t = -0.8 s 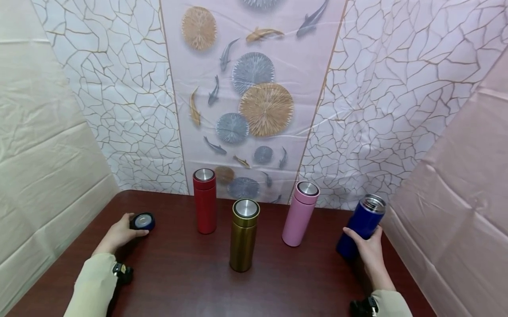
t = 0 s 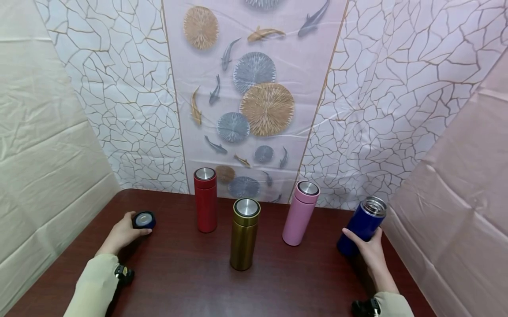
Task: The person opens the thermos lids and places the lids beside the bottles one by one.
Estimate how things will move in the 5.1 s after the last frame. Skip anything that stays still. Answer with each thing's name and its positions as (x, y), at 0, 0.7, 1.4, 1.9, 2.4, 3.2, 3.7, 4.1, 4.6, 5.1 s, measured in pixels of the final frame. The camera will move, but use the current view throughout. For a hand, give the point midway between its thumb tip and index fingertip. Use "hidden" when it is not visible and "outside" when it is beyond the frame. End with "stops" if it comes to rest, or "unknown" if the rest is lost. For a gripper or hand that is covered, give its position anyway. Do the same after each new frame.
gold thermos bottle: (244, 244) (244, 244) (244, 244) (244, 244) (244, 244) (244, 242) (244, 242) (244, 242) (250, 247) (264, 252)
gold thermos lid: (247, 210) (247, 210) (247, 210) (247, 210) (247, 210) (247, 210) (247, 210) (247, 211) (254, 216) (265, 226)
left hand: (148, 220) (155, 200) (179, 204) (184, 208) (190, 211) (193, 214) (196, 217) (200, 220) (205, 224) (213, 229)
right hand: (363, 224) (389, 220) (356, 222) (307, 226) (269, 234) (244, 236) (243, 237) (243, 238) (249, 243) (262, 251)

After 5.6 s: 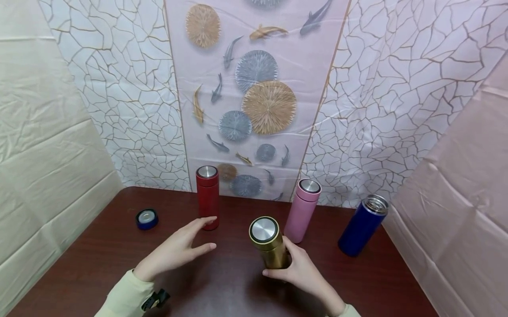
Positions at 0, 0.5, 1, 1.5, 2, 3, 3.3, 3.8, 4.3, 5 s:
gold thermos bottle: (273, 254) (270, 257) (264, 263) (259, 280) (258, 282) (258, 277) (258, 275) (259, 270) (261, 266) (259, 253)
gold thermos lid: (264, 232) (254, 231) (239, 241) (228, 260) (228, 260) (228, 258) (229, 258) (229, 257) (230, 257) (228, 244)
left hand: (223, 231) (232, 237) (239, 248) (242, 258) (242, 258) (243, 255) (244, 255) (245, 256) (246, 256) (243, 242)
right hand: (270, 255) (269, 258) (263, 265) (259, 281) (259, 288) (258, 278) (260, 274) (261, 270) (264, 264) (265, 253)

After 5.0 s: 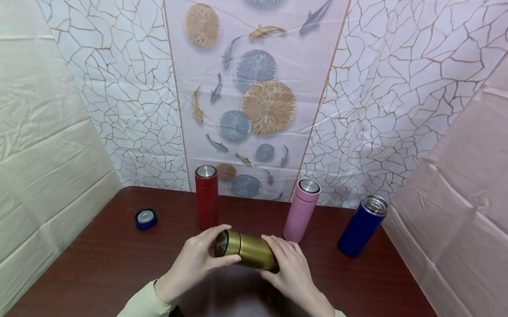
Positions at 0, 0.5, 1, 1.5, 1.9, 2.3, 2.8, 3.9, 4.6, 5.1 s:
gold thermos bottle: (257, 254) (259, 251) (260, 273) (260, 265) (259, 259) (259, 256) (260, 263) (259, 266) stops
gold thermos lid: (227, 244) (228, 243) (226, 266) (228, 257) (227, 250) (226, 246) (225, 252) (225, 258) (222, 257) (226, 262)
left hand: (242, 243) (240, 242) (239, 266) (240, 257) (240, 248) (238, 244) (235, 251) (236, 259) (231, 258) (237, 259)
right hand: (264, 253) (263, 252) (260, 272) (260, 264) (263, 258) (263, 255) (260, 261) (260, 265) (261, 267) (265, 267)

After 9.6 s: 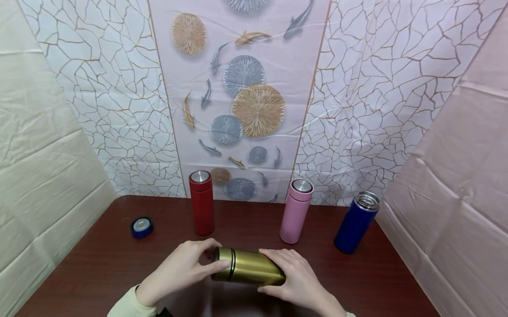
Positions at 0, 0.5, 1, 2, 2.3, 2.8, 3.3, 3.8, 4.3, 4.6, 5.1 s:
gold thermos lid: (221, 263) (226, 264) (225, 263) (226, 263) (226, 264) (223, 262) (220, 261) (218, 268) (210, 256) (202, 244) (177, 219)
left hand: (232, 256) (236, 264) (235, 262) (237, 263) (237, 263) (233, 262) (231, 261) (224, 265) (220, 252) (212, 241) (188, 218)

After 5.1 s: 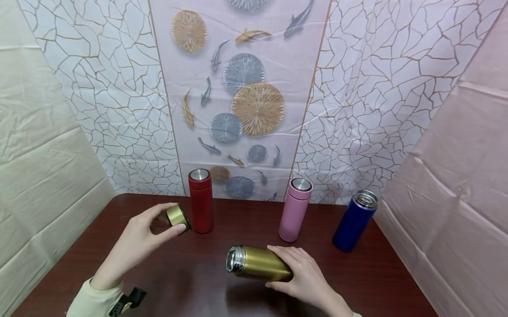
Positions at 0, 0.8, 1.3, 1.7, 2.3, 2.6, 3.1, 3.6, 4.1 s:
gold thermos lid: (177, 217) (164, 210) (172, 217) (175, 224) (176, 230) (175, 230) (173, 227) stops
left hand: (188, 216) (174, 207) (182, 214) (186, 222) (186, 227) (186, 228) (182, 224) (177, 228) (178, 231)

